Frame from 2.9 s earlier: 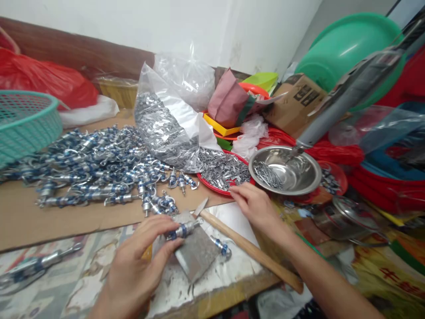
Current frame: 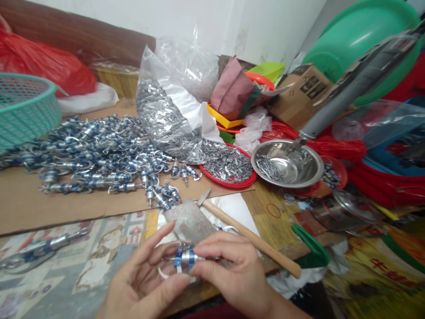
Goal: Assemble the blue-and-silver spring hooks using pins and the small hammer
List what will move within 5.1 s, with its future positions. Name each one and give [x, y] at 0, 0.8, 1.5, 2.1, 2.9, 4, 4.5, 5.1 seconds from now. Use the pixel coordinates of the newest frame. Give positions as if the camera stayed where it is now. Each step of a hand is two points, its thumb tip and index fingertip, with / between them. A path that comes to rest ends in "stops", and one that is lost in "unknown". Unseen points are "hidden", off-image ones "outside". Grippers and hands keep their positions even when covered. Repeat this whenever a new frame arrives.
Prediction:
small wooden-handled hammer: [244, 232] [244, 232] [244, 232] [244, 232] [244, 232] [235, 226] [240, 245] [240, 230]
left hand: [192, 263]/[173, 224] [187, 263]/[158, 218] [182, 248]/[170, 208] [184, 245]/[171, 212] [184, 247]/[172, 212] [184, 247]/[172, 213] [184, 247]/[171, 212] [184, 249]/[176, 217]
right hand: [188, 273]/[186, 264] [187, 276]/[178, 257] [227, 176]/[227, 172] [224, 176]/[225, 173] [185, 250]/[186, 261] [228, 223]/[220, 214] [247, 253]/[228, 228] [235, 234]/[222, 211]

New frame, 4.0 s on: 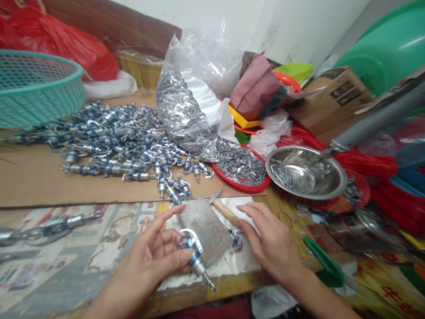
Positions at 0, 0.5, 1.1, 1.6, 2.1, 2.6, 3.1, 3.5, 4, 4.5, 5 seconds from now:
small wooden-handled hammer: [247, 230] [258, 253] [256, 237] [267, 237] stops
blue-and-silver spring hook: [196, 259] [196, 260] [196, 259] [202, 246] [205, 252] [203, 249] [200, 256] [205, 256] [195, 253] [196, 262] [195, 259]
left hand: [197, 246]/[183, 209] [197, 246]/[182, 207] [196, 248]/[187, 213] [192, 248]/[194, 252] [194, 249]/[204, 252] [200, 252]/[196, 235] [198, 254]/[207, 255] [194, 247]/[201, 255] unknown
right hand: [240, 226]/[232, 216] [263, 262]/[246, 233] [248, 239]/[235, 214] [245, 179]/[241, 175] [246, 171]/[244, 169] [213, 237]/[204, 218] [215, 258]/[221, 231] [225, 273]/[205, 273] [217, 233]/[212, 234] [238, 173]/[240, 169] [215, 223]/[200, 221]

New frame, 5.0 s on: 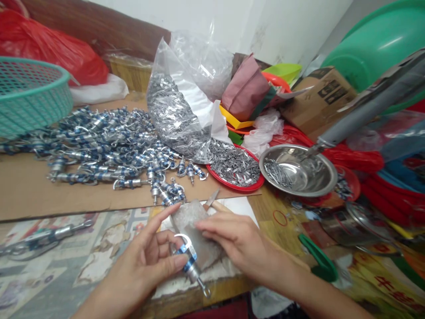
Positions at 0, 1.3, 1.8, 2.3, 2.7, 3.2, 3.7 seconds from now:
small wooden-handled hammer: [224, 210] [224, 210] [244, 228] [248, 253] [253, 246] [253, 224] [253, 224]
blue-and-silver spring hook: [190, 263] [185, 260] [191, 265] [190, 264] [191, 264] [197, 258] [205, 254]
left hand: [189, 249]/[178, 206] [187, 252]/[178, 210] [189, 250]/[179, 210] [188, 249]/[177, 208] [190, 250]/[185, 217] [189, 260]/[190, 256] [196, 263]/[208, 252]
right hand: [209, 226]/[194, 225] [197, 268]/[188, 270] [239, 225]/[232, 216] [272, 274]/[244, 248] [251, 248]/[235, 224] [236, 177]/[236, 172] [231, 190]/[226, 190]

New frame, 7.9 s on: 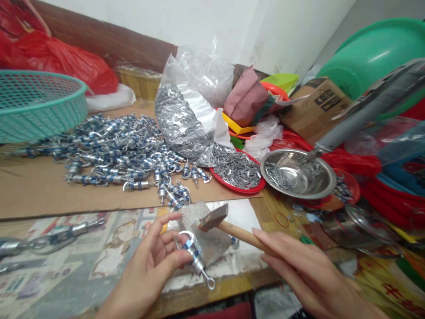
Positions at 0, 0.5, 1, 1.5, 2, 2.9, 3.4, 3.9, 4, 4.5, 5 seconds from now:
small wooden-handled hammer: [252, 239] [248, 246] [265, 227] stops
blue-and-silver spring hook: [195, 254] [196, 256] [48, 244] stops
blue-and-silver spring hook: [234, 241] [234, 241] [234, 241] [217, 238] [200, 236] [201, 245] [199, 265] [196, 263] [193, 257] stops
right hand: [275, 254]/[257, 230] [262, 256]/[243, 233] [246, 182]/[243, 178] [243, 169]/[241, 166] [207, 223]/[196, 229] [216, 258]/[205, 252] [206, 271]/[202, 258] [211, 238]/[209, 248] [233, 192]/[227, 196] [232, 182]/[230, 180] [203, 243]/[197, 250]

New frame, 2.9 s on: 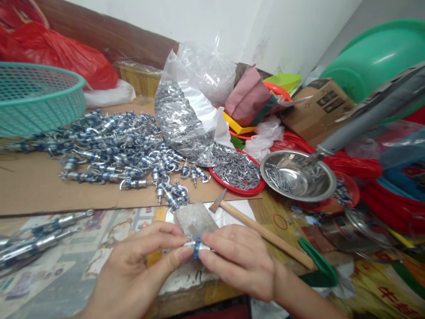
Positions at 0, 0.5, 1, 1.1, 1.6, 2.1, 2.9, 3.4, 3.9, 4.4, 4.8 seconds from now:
small wooden-handled hammer: [262, 230] [262, 230] [262, 230] [262, 230] [262, 230] [262, 230] [251, 226] [254, 252] [251, 226] [261, 246] [261, 246]
blue-and-silver spring hook: [198, 248] [195, 269] [192, 267] [190, 260] [190, 261] [192, 259] [190, 260] [192, 260] [192, 256] [201, 250] [201, 249]
left hand: [188, 251]/[191, 253] [190, 256]/[198, 266] [187, 253]/[165, 216] [186, 247]/[167, 212] [186, 238]/[176, 205] [187, 241]/[176, 205] [186, 241]/[177, 205] [187, 239]/[176, 205] [184, 242]/[186, 236] [193, 250]/[199, 252] [192, 251]/[202, 245]
right hand: [212, 264]/[201, 257] [202, 278]/[198, 264] [208, 242]/[206, 252] [231, 194]/[226, 198] [231, 184]/[229, 182] [199, 247]/[194, 254] [244, 224]/[242, 217] [265, 263]/[235, 241] [240, 224]/[232, 212] [236, 174]/[237, 170] [232, 183]/[227, 185]

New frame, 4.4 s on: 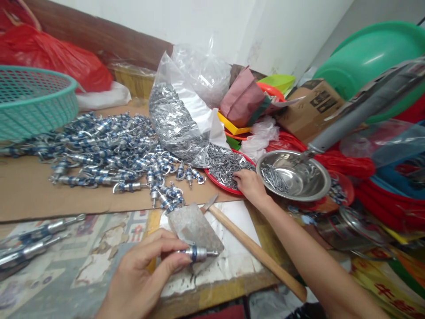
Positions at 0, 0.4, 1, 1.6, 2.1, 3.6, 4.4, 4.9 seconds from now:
small wooden-handled hammer: [252, 247] [252, 247] [252, 247] [252, 247] [252, 247] [252, 247] [252, 247] [241, 235]
blue-and-silver spring hook: [195, 253] [194, 252] [188, 250] [190, 253] [188, 260] [186, 266] stops
left hand: [186, 253]/[192, 255] [185, 254]/[194, 248] [186, 253]/[192, 230] [183, 252]/[189, 252] [186, 254]/[178, 221] [181, 254]/[176, 217] stops
right hand: [231, 175]/[232, 171] [226, 184]/[221, 186] [196, 245]/[186, 233] [202, 264]/[187, 267] [223, 196]/[218, 194] [204, 246]/[191, 257] [189, 247]/[179, 264] [230, 227]/[228, 218]

